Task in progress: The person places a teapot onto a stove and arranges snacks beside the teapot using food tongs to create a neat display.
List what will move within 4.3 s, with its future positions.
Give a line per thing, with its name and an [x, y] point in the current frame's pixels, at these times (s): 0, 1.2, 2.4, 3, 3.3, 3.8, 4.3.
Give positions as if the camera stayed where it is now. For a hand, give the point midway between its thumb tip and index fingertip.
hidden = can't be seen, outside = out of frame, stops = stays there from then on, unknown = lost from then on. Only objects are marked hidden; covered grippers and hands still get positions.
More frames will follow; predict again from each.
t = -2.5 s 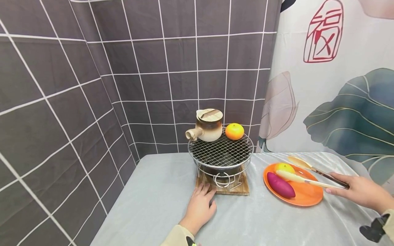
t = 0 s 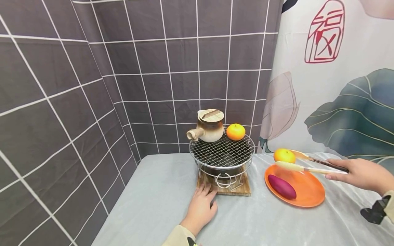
metal tongs with cream tips: [311, 165] [300, 149] [274, 145] [270, 148] [270, 148] stops
orange mandarin: [284, 157] [272, 143] [248, 142] [244, 146] stops
right hand: [334, 170] [322, 152] [294, 148] [288, 150] stops

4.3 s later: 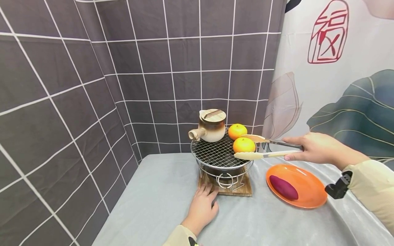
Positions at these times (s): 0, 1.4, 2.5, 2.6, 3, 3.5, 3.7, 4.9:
metal tongs with cream tips: [268, 148] [313, 177] [313, 197] [313, 197] [314, 193] [315, 175] [316, 165] [305, 138]
purple sweet potato: [284, 188] [284, 188] [282, 186] [282, 186] [284, 183] [284, 166] [285, 156] [273, 129]
right hand: [288, 151] [336, 181] [334, 203] [334, 204] [336, 200] [338, 180] [340, 170] [330, 142]

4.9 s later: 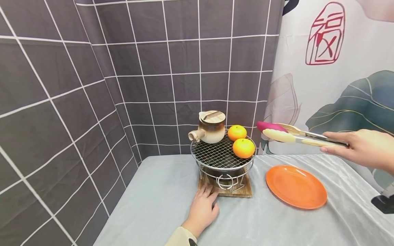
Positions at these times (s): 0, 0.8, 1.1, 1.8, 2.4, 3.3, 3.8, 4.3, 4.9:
metal tongs with cream tips: [304, 138] [280, 138] [271, 143] [244, 151] [236, 156] [233, 157] [234, 156] [238, 152] [260, 139]
purple sweet potato: [272, 129] [254, 129] [246, 134] [223, 144] [218, 150] stops
right hand: [329, 142] [303, 145] [293, 149] [264, 156] [255, 161] [253, 163] [253, 161] [259, 157] [278, 149]

